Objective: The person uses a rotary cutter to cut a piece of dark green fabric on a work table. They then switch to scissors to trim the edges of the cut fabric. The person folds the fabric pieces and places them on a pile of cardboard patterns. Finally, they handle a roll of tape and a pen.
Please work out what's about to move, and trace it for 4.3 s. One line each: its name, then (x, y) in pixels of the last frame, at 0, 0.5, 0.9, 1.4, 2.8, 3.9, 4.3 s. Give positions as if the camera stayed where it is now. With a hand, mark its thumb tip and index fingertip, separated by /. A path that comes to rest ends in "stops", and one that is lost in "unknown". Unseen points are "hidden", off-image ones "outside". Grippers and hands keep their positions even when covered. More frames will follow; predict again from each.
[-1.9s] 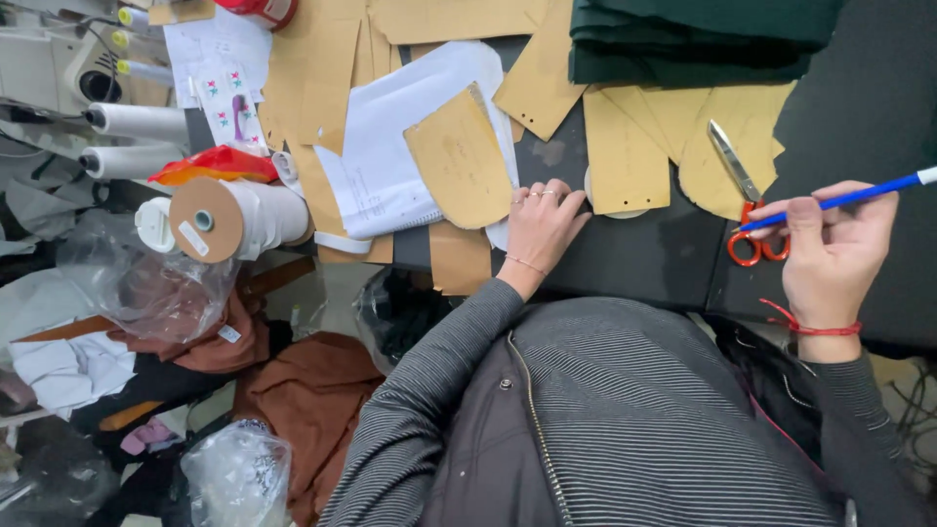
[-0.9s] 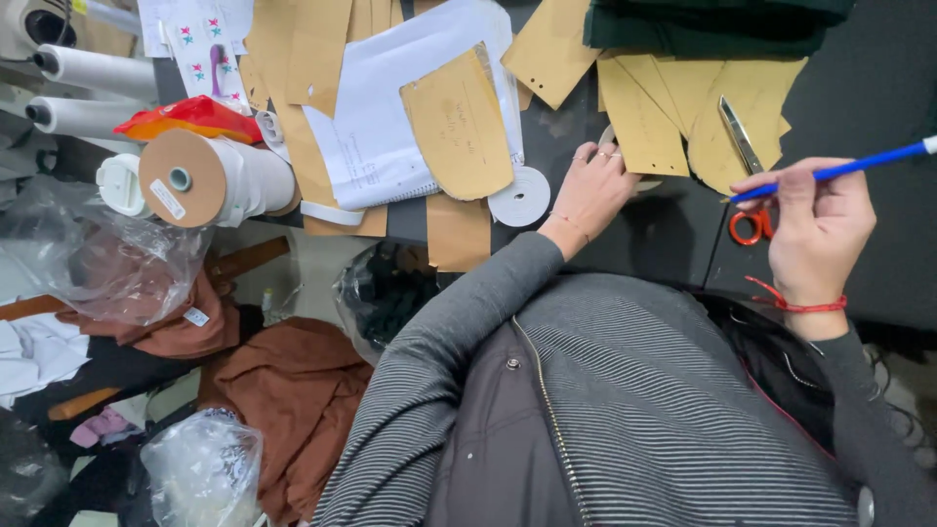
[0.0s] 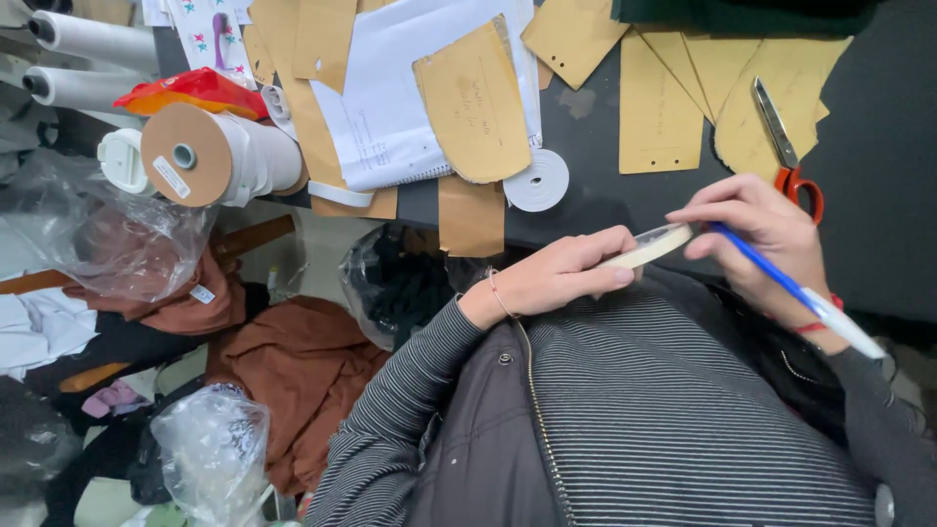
blue pen with white cap: (794, 288) (800, 221) (790, 222) (785, 221) (687, 260) (664, 273) (663, 289)
masking tape roll: (649, 246) (646, 248) (643, 253) (642, 253) (596, 197) (575, 209) (580, 205)
left hand: (630, 276)/(631, 277) (630, 261)/(622, 276) (630, 261)/(630, 276) (631, 261)/(629, 273) (625, 235)/(609, 224) (617, 224)/(607, 222) (575, 190)/(575, 194)
right hand: (684, 245)/(680, 216) (662, 227)/(682, 237) (648, 220)/(663, 237) (647, 220)/(663, 240) (643, 223)/(649, 207) (635, 219)/(639, 203) (650, 220)/(646, 209)

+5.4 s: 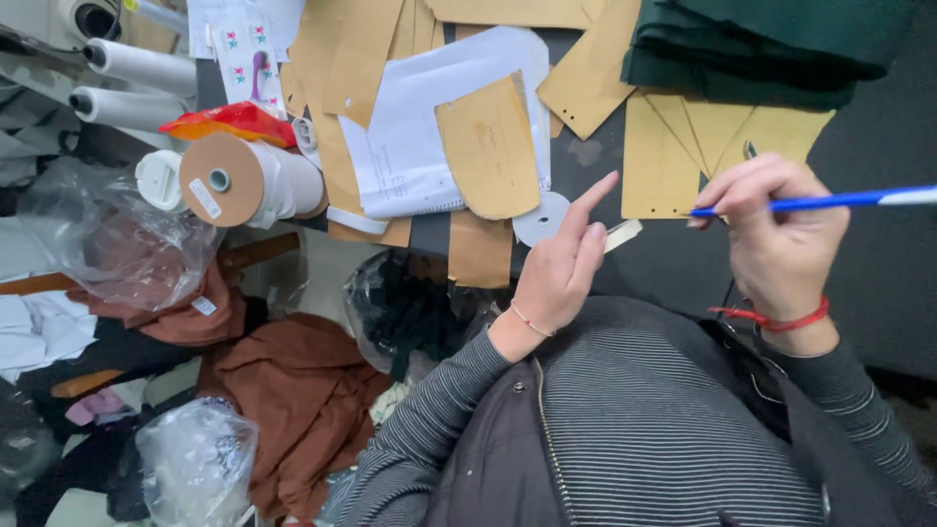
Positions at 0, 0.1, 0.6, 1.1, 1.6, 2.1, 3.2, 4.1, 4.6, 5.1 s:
blue pen with white cap: (820, 202) (794, 236) (776, 190) (778, 195) (777, 190) (779, 199) (666, 271) (886, 113) (665, 123) (894, 168)
masking tape roll: (621, 234) (629, 244) (627, 244) (629, 245) (627, 244) (628, 246) (583, 216) (412, 265) stops
folded dark green fabric stack: (761, 47) (761, 47) (761, 47) (761, 47) (761, 47) (761, 47) (761, 47) (732, 43) (526, 33) (693, 72)
left hand: (597, 234)/(604, 178) (606, 236)/(614, 181) (611, 247)/(613, 185) (610, 247)/(613, 186) (608, 248)/(613, 187) (611, 249)/(615, 187) (615, 228)/(614, 211) (736, 177)/(787, 55) (503, 79)/(486, 57) (725, 184)/(739, 93)
right hand: (757, 186)/(736, 205) (680, 216)/(693, 227) (647, 201)/(656, 218) (650, 202)/(658, 219) (646, 203)/(657, 225) (646, 208)/(655, 229) (636, 217)/(640, 215) (860, 65)/outside (662, 117)/(675, 100) (883, 180)/(922, 184)

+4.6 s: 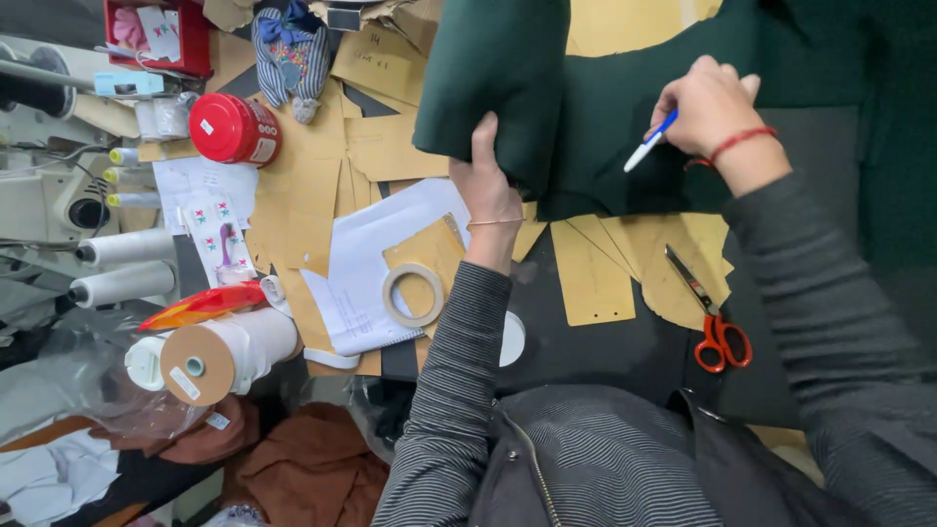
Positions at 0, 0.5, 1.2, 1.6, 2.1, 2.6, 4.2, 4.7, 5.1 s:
blue pen with white cap: (651, 141) (908, 157) hidden hidden hidden hidden hidden hidden hidden
folded dark green fabric stack: (495, 81) (644, 94) (686, 102) (721, 220) (710, 271) (714, 274) (692, 257) (531, 348) (491, 417)
left hand: (488, 120)/(474, 104) (704, 188)/(694, 106) (618, 125)/(617, 116) (552, 228)/(610, 211) (590, 269)/(610, 243) (620, 285)/(634, 229) (633, 226)/(654, 207) (474, 388)/(490, 345) (472, 459)/(486, 423)
right hand: (648, 135)/(658, 119) (899, 169)/outside (763, 78)/(759, 86) (878, 222)/(846, 198) (841, 237)/(814, 236) (838, 274)/(813, 245) unknown

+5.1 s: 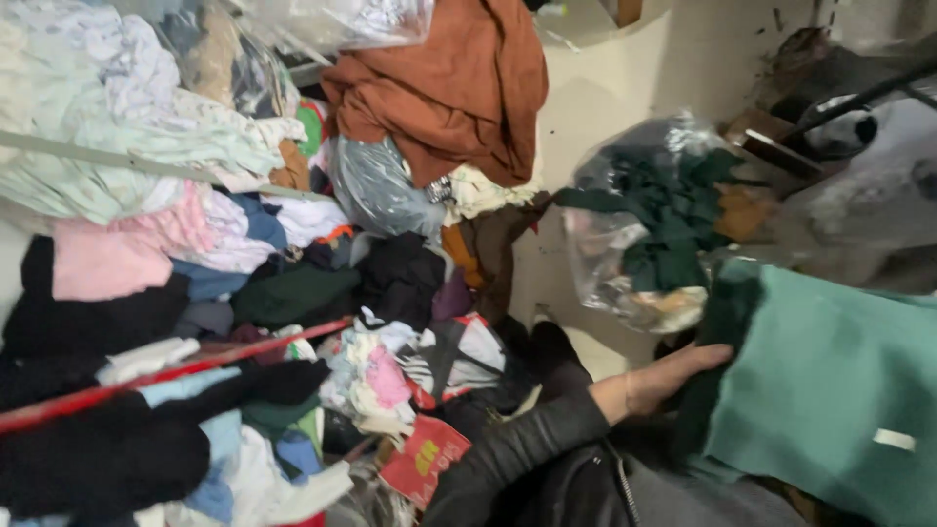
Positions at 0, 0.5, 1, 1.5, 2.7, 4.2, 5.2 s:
folded dark green fabric stack: (820, 388) (618, 297) (591, 177) (605, 116) outside stops
left hand: (720, 351)/(743, 351) (499, 282)/(536, 290) (485, 141)/(516, 152) (532, 56)/(548, 72) (553, 71)/(561, 37) (612, 161)/(601, 151) (733, 375)/(712, 362)

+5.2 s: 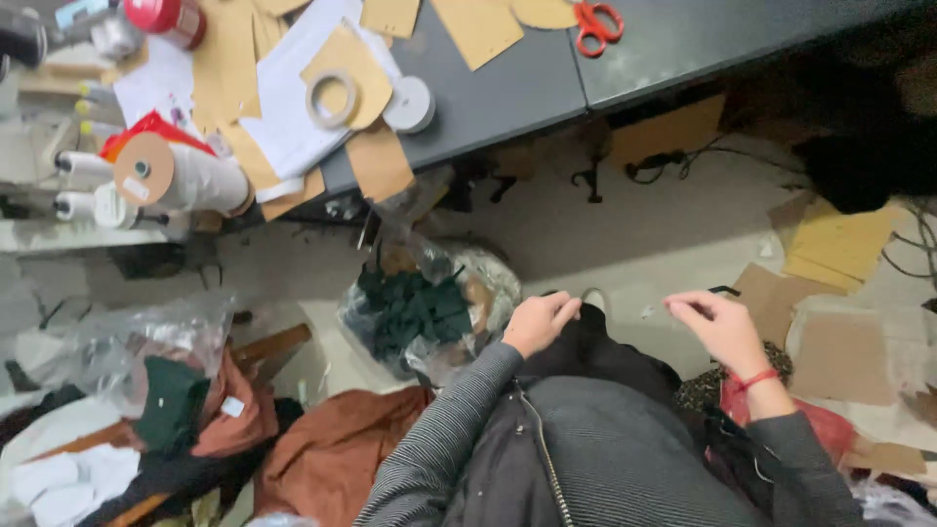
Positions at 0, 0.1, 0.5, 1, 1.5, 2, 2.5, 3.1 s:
masking tape roll: (332, 100) (332, 100) (332, 100) (353, 77) outside (499, 19) (514, 41) hidden
white spiral notebook: (300, 95) (300, 95) (300, 95) (300, 95) (300, 95) (342, 87) (421, 36) (463, 64)
rounded cardboard pocket pattern: (348, 78) (348, 78) (348, 78) (348, 78) (348, 78) (385, 61) outside outside
long cardboard pattern strip: (389, 15) (389, 15) (389, 15) (389, 15) (389, 15) (389, 15) (341, 14) (298, 13)
left hand: (575, 306)/(569, 317) (584, 281)/(581, 293) (576, 157)/(576, 175) (406, 129)/(397, 116) (487, 57)/(477, 41) (387, 141)/(399, 145) (448, 99)/(455, 91) (405, 70)/(386, 71)
right hand: (674, 312)/(667, 306) (679, 276)/(676, 270) (650, 148)/(647, 141) (606, 72)/(603, 70) (538, 25)/(535, 28) (528, 21)/outside (527, 4)/outside (479, 21)/outside

